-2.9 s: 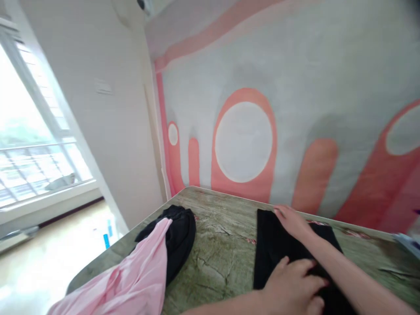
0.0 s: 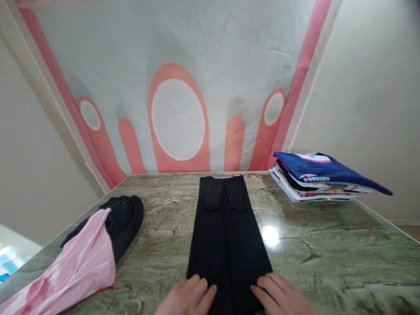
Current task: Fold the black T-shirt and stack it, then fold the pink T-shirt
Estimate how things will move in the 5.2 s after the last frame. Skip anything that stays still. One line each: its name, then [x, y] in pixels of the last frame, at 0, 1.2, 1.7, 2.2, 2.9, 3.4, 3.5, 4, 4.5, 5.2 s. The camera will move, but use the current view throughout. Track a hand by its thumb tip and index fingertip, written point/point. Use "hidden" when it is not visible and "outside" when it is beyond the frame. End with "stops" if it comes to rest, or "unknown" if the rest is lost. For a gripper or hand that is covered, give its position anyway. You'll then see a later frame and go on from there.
black T-shirt: [227, 234] [228, 235] [227, 222] [228, 220] [226, 218] [227, 226] [229, 241] [232, 255] [228, 206] [225, 210]
right hand: [267, 292]/[252, 287] [281, 308]/[265, 310] [253, 236]/[251, 233] [258, 232]/[255, 226] [254, 255]/[235, 239] [277, 267]/[250, 249] [287, 290]/[255, 268] [310, 310]/[272, 294] [247, 186]/[248, 186] [229, 197]/[227, 187]

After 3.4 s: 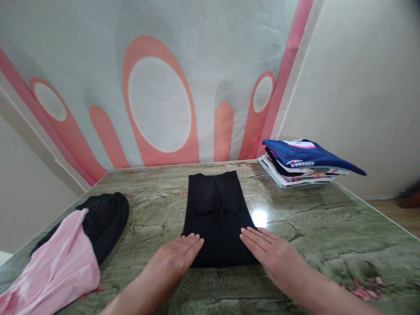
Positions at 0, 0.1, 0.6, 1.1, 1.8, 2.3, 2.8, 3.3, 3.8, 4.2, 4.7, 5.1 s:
black T-shirt: [217, 219] [219, 233] [222, 247] [217, 198] [215, 203] [216, 208] [208, 190] [211, 191] [211, 189] [210, 189] [214, 196] [221, 229]
left hand: [178, 261]/[205, 244] [175, 284]/[207, 268] [168, 308]/[197, 291] [194, 185]/[193, 183] [219, 188]/[215, 179] [219, 199]/[216, 187] [222, 190]/[228, 186] [200, 219]/[202, 203] [191, 203]/[202, 195] [191, 214]/[200, 203] [180, 199]/[187, 189] [186, 202]/[186, 198]
right hand: [266, 253]/[240, 239] [275, 274]/[245, 258] [296, 291]/[261, 281] [236, 177]/[237, 177] [219, 189]/[217, 180] [220, 198]/[219, 187] [214, 225]/[210, 222] [243, 201]/[233, 192] [243, 191]/[233, 188] [242, 194]/[229, 188] [250, 192]/[243, 187] [247, 195]/[246, 194]

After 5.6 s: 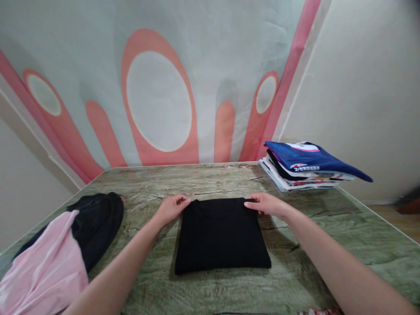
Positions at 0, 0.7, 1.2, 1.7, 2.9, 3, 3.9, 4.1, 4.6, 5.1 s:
left hand: [192, 202]/[189, 208] [193, 205]/[193, 204] [190, 200]/[191, 198] [192, 204]/[189, 204] [203, 208]/[207, 204] [212, 223]/[215, 208] [193, 206]/[190, 208] [194, 205]/[191, 207] [193, 202]/[193, 203] [193, 205]/[190, 206]
right hand: [244, 206]/[248, 209] [244, 204]/[248, 207] [246, 200]/[245, 198] [243, 206]/[246, 205] [237, 205]/[230, 200] [227, 221]/[218, 208] [235, 204]/[232, 200] [236, 204]/[233, 201] [239, 201]/[235, 200] [239, 205]/[239, 202]

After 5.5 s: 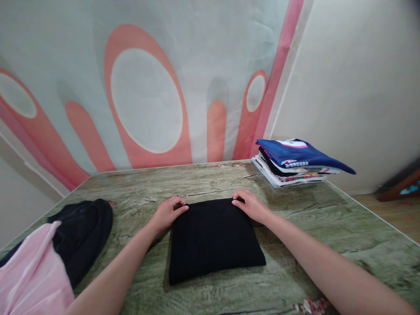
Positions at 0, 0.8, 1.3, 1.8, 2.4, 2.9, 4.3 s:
left hand: [187, 207]/[184, 209] [188, 207]/[186, 205] [209, 241]/[211, 217] [214, 237]/[213, 210] [210, 223]/[214, 209] [209, 226]/[216, 210] [187, 211]/[184, 208]
right hand: [234, 201]/[235, 202] [235, 201]/[232, 195] [222, 220]/[214, 217] [218, 218]/[218, 216] [217, 231]/[216, 234] [214, 300]/[199, 254] [239, 208]/[235, 203]

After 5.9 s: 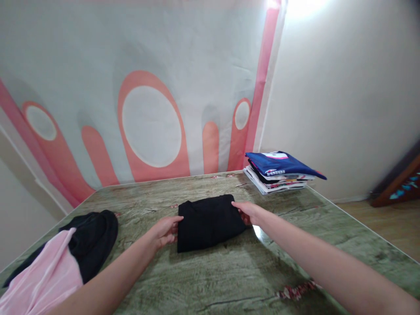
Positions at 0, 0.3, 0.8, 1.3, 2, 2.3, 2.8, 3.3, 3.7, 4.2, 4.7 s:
black T-shirt: [210, 222] [209, 222] [220, 220] [287, 149] [285, 159] [286, 156] [285, 158] stops
pink T-shirt: [46, 280] [46, 280] [46, 280] [46, 280] [46, 280] [46, 280] [46, 280] [46, 280] [46, 280] outside [91, 290]
left hand: [188, 218]/[184, 223] [190, 216]/[190, 218] [198, 211]/[199, 206] [260, 142]/[259, 142] [267, 153]/[264, 153] [266, 152]/[263, 152] [267, 151]/[264, 150] [253, 174]/[250, 174] [214, 230]/[216, 235] [40, 280]/[28, 275] unknown
right hand: [231, 205]/[234, 211] [228, 204]/[228, 208] [241, 200]/[240, 200] [312, 135]/[310, 139] [301, 153]/[301, 156] [301, 147]/[301, 151] [301, 149]/[301, 154] [322, 143]/[317, 145] [252, 205]/[246, 202] [225, 216]/[221, 211] [227, 215]/[222, 211]

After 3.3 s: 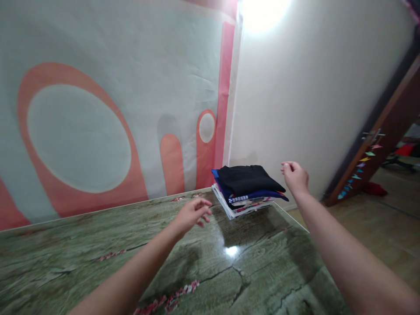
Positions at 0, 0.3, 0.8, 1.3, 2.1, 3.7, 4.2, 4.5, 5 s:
left hand: [212, 209]/[211, 207] outside unknown
right hand: [284, 165]/[279, 166] [210, 257]/[202, 250] [178, 271]/[174, 262] [179, 271]/[174, 263] [197, 250]/[192, 248] [188, 296]/[165, 297] outside outside [203, 231]/[202, 218]

